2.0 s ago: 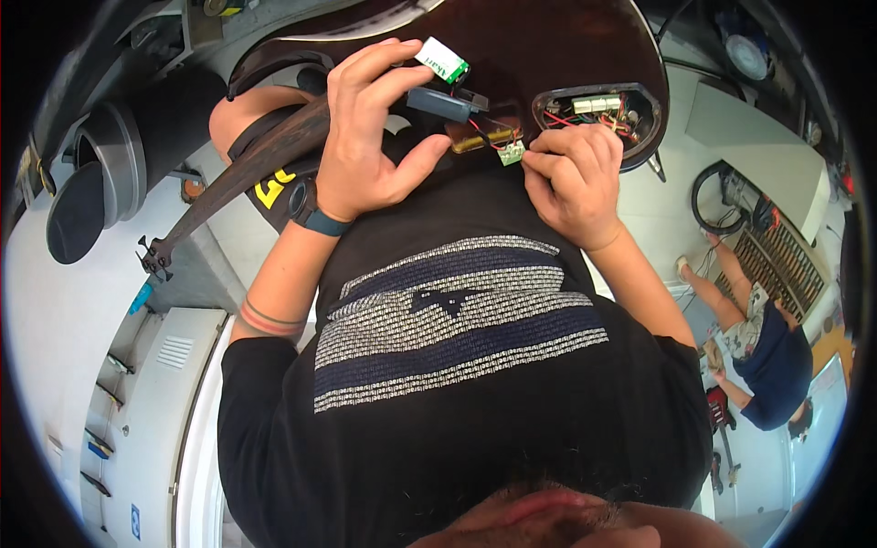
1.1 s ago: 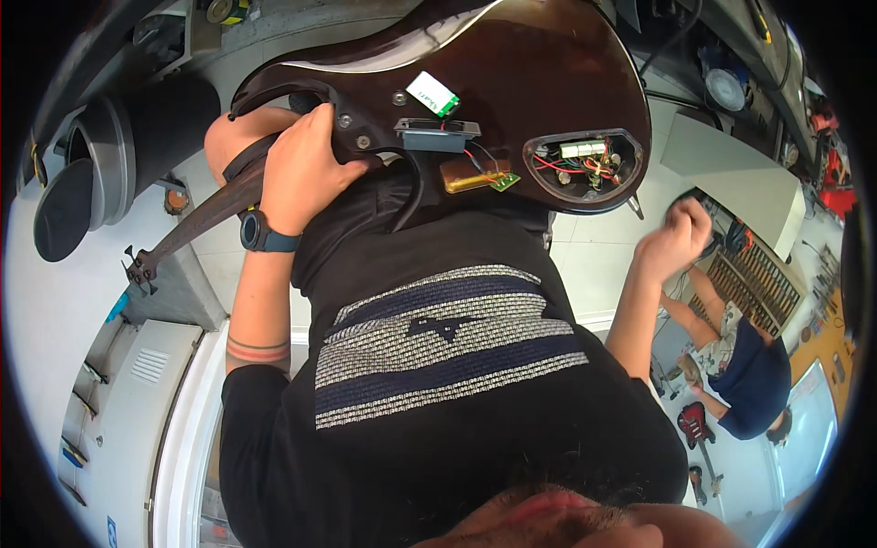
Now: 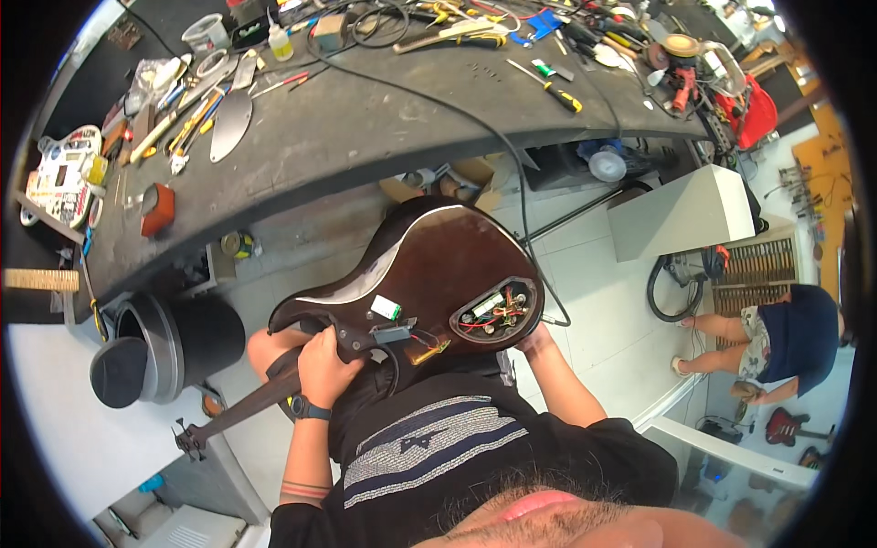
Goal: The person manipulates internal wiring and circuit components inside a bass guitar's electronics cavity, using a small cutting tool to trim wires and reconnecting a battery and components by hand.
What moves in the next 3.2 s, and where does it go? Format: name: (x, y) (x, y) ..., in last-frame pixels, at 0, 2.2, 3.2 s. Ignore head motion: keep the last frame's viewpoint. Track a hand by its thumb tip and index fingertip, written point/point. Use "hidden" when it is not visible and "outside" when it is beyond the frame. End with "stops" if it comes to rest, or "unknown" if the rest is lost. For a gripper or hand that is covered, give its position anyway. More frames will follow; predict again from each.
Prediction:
left hand: (361, 356)/(338, 336) outside (390, 516)/(497, 480)

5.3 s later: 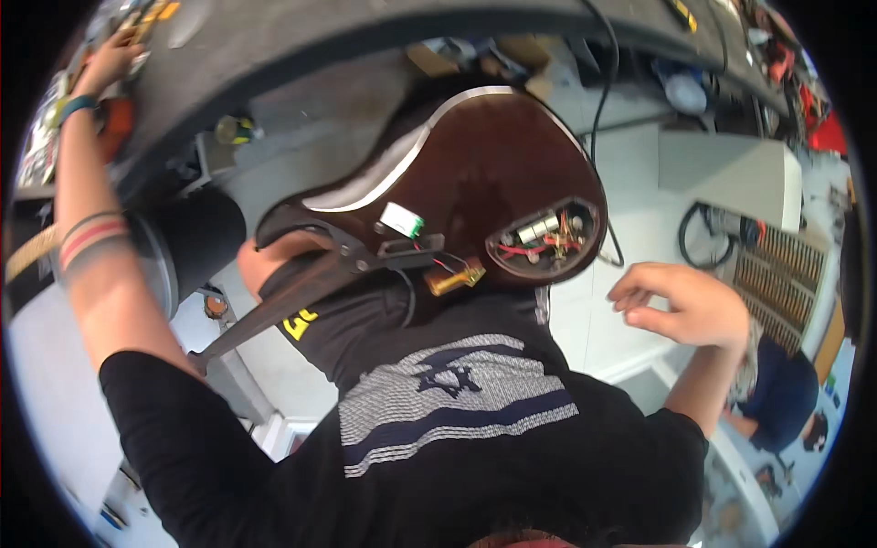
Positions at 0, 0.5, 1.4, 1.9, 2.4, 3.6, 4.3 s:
dark brown bass guitar: (459, 199) (459, 199) (459, 199) (459, 199) (468, 195) (471, 210) (478, 241)
yellow and black scissors: hidden hidden (380, 272) (382, 320) (383, 263) (383, 236) (426, 254)
right hand: (632, 317)/(623, 292) (628, 285)/(609, 266) (443, 292)/(439, 295) (472, 346)/(454, 351) (576, 240)/(553, 226) (597, 232)/(570, 215) (504, 325)/(520, 307)

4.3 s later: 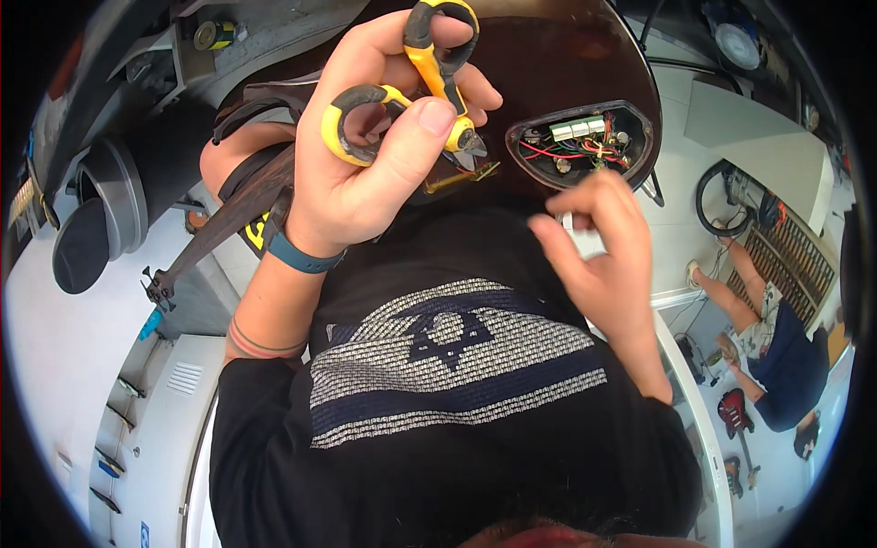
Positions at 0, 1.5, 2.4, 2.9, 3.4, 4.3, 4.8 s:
yellow and black scissors: (428, 103) (476, 116) (482, 117) (490, 120) (489, 120) (496, 124) (497, 124)
left hand: (429, 111)/(444, 22) (498, 131)/(511, 52) (505, 138)/(515, 54) (513, 142)/(520, 66) (502, 143)/(520, 53) (514, 147)/(522, 80) (516, 144)/(522, 80)
right hand: (526, 233)/(548, 212) (482, 192)/(512, 169) stops

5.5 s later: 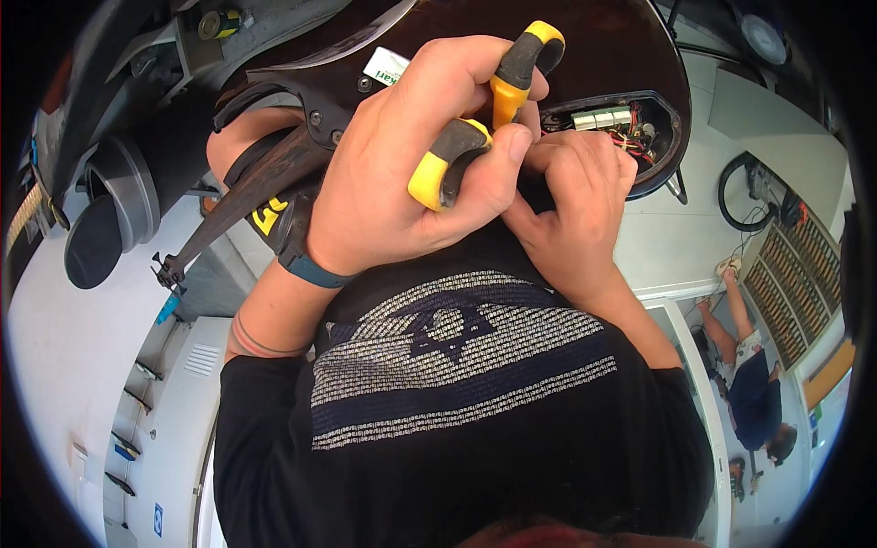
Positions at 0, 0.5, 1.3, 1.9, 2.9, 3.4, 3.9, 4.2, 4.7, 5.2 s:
yellow and black scissors: (499, 116) (499, 117) (376, 68) (394, 128) (322, 168) (320, 191) (319, 132) (321, 123) (325, 120) (328, 119)
small green circuit board: hidden hidden (511, 171) (518, 179) (517, 175) (518, 163) (517, 151) stops
left hand: (521, 140)/(524, 70) (519, 137)/(525, 71) (386, 70)/outside (411, 141)/(404, 36) (262, 197)/(250, 72) (281, 202)/(284, 116) (252, 119)/(299, 78) (264, 108)/(310, 71) (269, 103)/(314, 73) (271, 101)/(314, 69)
right hand: (494, 181)/(523, 158) (494, 181)/(523, 158) (510, 195)/(531, 157) (520, 204)/(536, 174) (518, 193)/(536, 169) (518, 178)/(537, 156) (514, 166)/(538, 148) stops

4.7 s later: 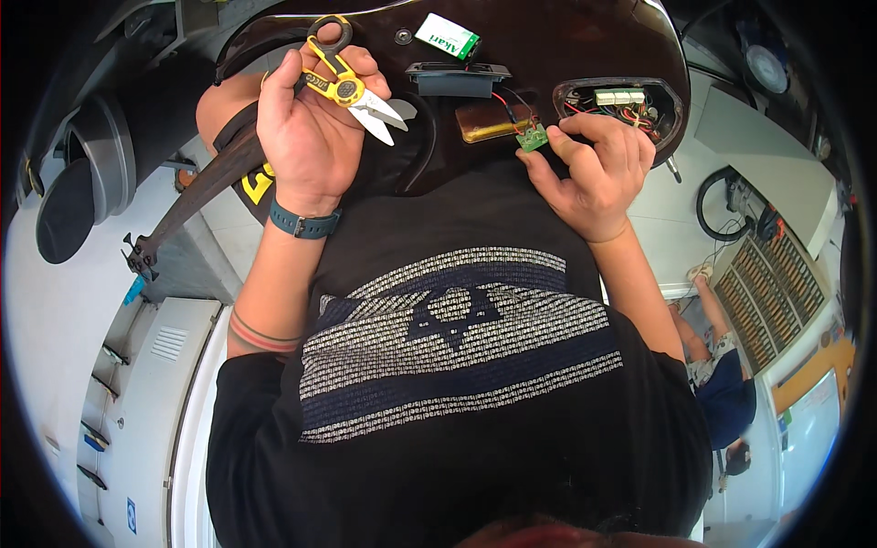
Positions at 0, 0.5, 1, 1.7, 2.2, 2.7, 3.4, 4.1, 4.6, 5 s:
yellow and black scissors: (337, 82) (341, 81) (348, 78) (354, 73) (390, 102) (442, 116) (456, 118) (486, 109) stops
left hand: (279, 57)/(334, 32) (282, 55)/(335, 27) (294, 54)/(346, 25) (291, 56)/(339, 21) (341, 117)/(351, 9) (444, 144)/(448, 40) (456, 150)/(477, 58) (481, 127)/(495, 46) (483, 130)/(494, 44) (477, 125)/(493, 47)

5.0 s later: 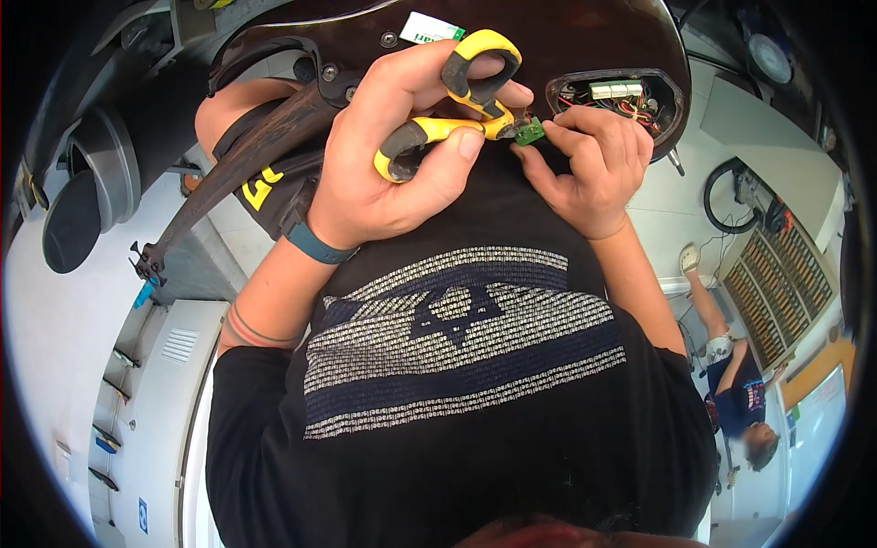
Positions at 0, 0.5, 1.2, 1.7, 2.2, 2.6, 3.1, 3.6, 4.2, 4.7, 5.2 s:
yellow and black scissors: (473, 114) (474, 115) (480, 116) (484, 117) (485, 116) (488, 116) (491, 112) (496, 106) (495, 102) (491, 108) hidden
left hand: (467, 130)/(479, 49) (471, 136)/(482, 49) (477, 135)/(491, 52) (480, 137)/(500, 64) (482, 135)/(497, 60) (470, 128)/(494, 63) (474, 121)/(498, 56) (485, 121)/(516, 51) (483, 118)/(512, 48) (483, 129)/(508, 55) unknown

